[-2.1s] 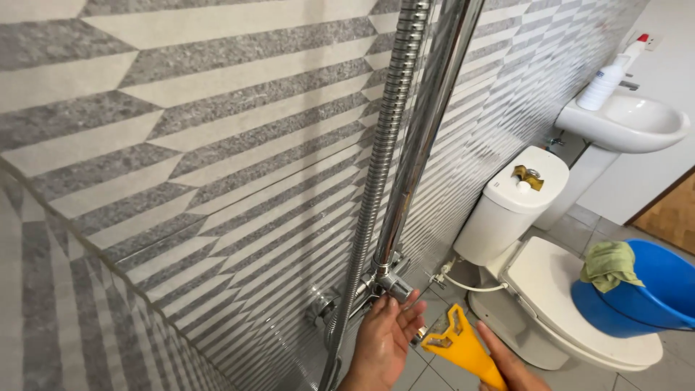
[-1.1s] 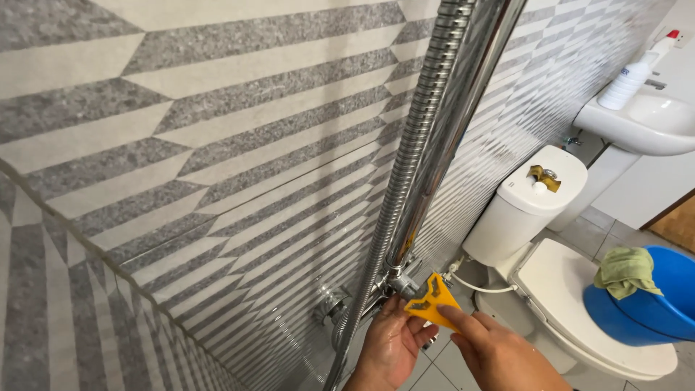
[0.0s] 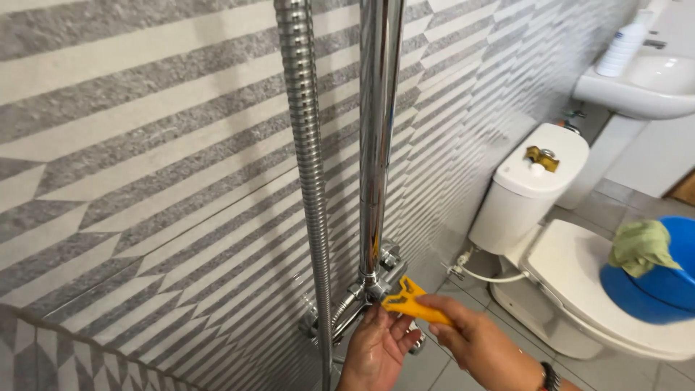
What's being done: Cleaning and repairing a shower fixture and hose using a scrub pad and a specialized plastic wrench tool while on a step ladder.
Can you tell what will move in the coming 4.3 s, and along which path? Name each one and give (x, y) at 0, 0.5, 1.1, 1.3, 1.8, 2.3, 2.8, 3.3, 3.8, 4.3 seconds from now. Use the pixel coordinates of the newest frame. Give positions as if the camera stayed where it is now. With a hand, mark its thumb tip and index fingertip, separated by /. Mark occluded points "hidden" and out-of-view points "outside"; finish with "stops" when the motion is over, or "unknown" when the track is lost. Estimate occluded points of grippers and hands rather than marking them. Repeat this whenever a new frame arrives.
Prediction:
yellow plastic scraper: (418, 306) (403, 315) (470, 279) (462, 282) (448, 301) (477, 346) (449, 315) (445, 307) (435, 304) (445, 311)
left hand: (380, 306)/(394, 293) (366, 322)/(379, 307) (375, 294)/(364, 300) (365, 289)/(362, 305) (368, 296)/(369, 306) (376, 311)/(382, 316) (393, 294)/(410, 283) stops
right hand: (428, 329)/(419, 299) (421, 333)/(402, 305) (484, 298)/(477, 273) (476, 288)/(460, 278) (454, 294)/(447, 303) (489, 351)/(471, 345) (476, 362)/(442, 334) (458, 352)/(439, 333) (451, 350)/(427, 324) (464, 356)/(434, 337)

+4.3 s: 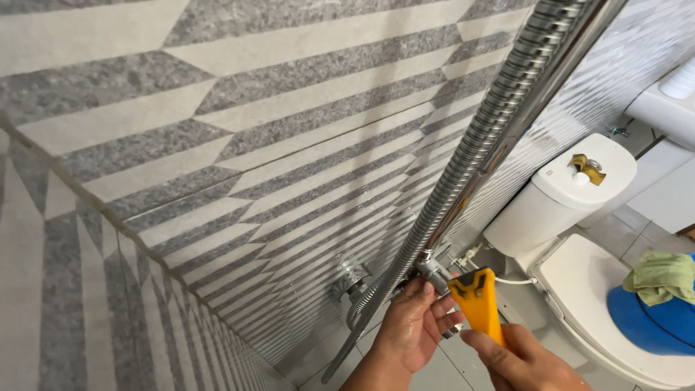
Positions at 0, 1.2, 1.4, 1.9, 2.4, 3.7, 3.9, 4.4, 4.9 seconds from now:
yellow plastic scraper: (481, 310) (473, 292) (527, 282) (556, 301) (519, 295) (475, 268) (467, 268) (469, 266) (471, 263)
left hand: (428, 280)/(445, 276) (432, 285)/(448, 276) (433, 283)/(448, 276) (429, 273)/(436, 277) (426, 281)/(434, 276) (416, 264)/(439, 263) (412, 264)/(438, 262) stops
right hand: (494, 359)/(466, 334) (481, 342)/(465, 318) (532, 339)/(521, 310) (557, 338)/(551, 316) (530, 293)/(521, 300) (501, 275)/(452, 255) (498, 270)/(452, 254) (497, 267)/(450, 256) (499, 264)/(453, 254)

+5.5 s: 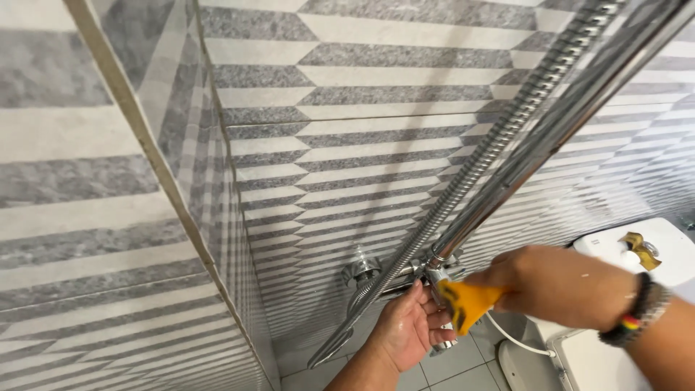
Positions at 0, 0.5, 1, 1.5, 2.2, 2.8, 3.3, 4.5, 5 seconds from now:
yellow plastic scraper: (475, 300) (464, 359) outside (440, 354) (438, 351) (439, 355) (440, 338) hidden hidden
left hand: (414, 281)/(445, 293) (440, 300)/(445, 299) (418, 287)/(444, 303) (417, 293)/(446, 305) (416, 291)/(450, 305) (403, 283)/(455, 307) (407, 286)/(455, 306) (419, 299)/(428, 305) (407, 285)/(427, 300)

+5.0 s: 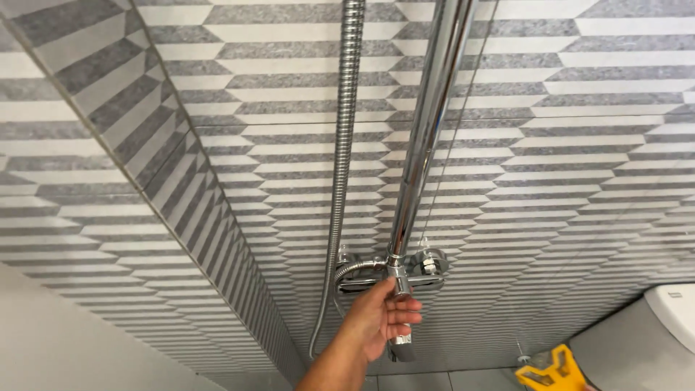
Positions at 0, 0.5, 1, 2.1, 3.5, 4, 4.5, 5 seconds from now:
yellow plastic scraper: hidden (493, 364) (377, 316) (380, 315) (371, 285) stops
left hand: (388, 277)/(407, 297) (399, 339)/(404, 325) (373, 329)/(377, 291) (378, 335)/(378, 287) (374, 310)/(383, 277) (368, 311)/(377, 281) stops

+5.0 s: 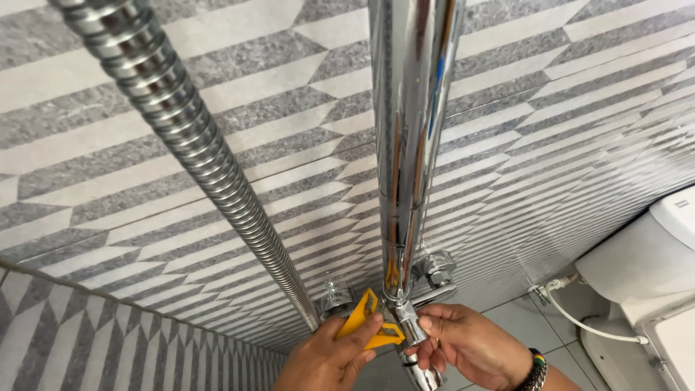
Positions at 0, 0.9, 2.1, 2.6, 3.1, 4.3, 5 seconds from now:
yellow plastic scraper: (367, 326) (371, 319) (379, 376) (377, 375) hidden (527, 336) (513, 340)
left hand: (373, 356)/(380, 317) (381, 348)/(385, 308) outside/(379, 364) outside/(374, 352) outside (404, 331)/(394, 324) (397, 323)/(392, 324)
right hand: (425, 316)/(408, 330) (429, 313)/(413, 327) (422, 322)/(436, 295) (440, 350)/(443, 315) unknown

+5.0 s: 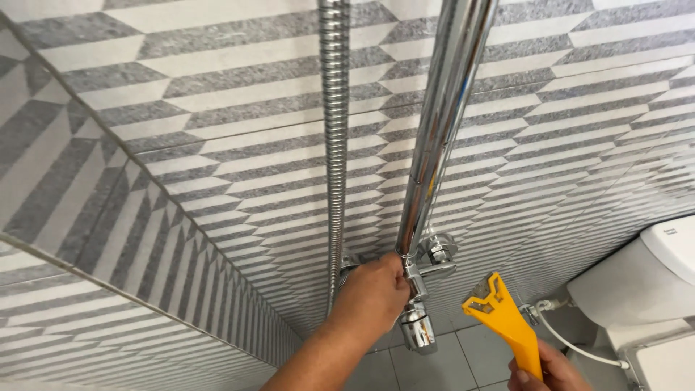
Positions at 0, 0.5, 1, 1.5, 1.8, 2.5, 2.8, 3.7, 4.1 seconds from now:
yellow plastic scraper: (510, 324) (548, 371) (518, 389) (492, 306) (495, 287) (498, 276) (487, 285) (506, 285) (507, 279)
left hand: (401, 279)/(396, 281) (418, 291)/(425, 306) (426, 294)/(432, 306) (422, 279)/(443, 281) (427, 278)/(446, 274) stops
right hand: (522, 370)/(518, 340) outside outside (546, 327)/(504, 273) (546, 292)/(493, 256) (555, 275)/(497, 247) (544, 280)/(489, 255) (565, 287)/(509, 257) (568, 278)/(508, 249)

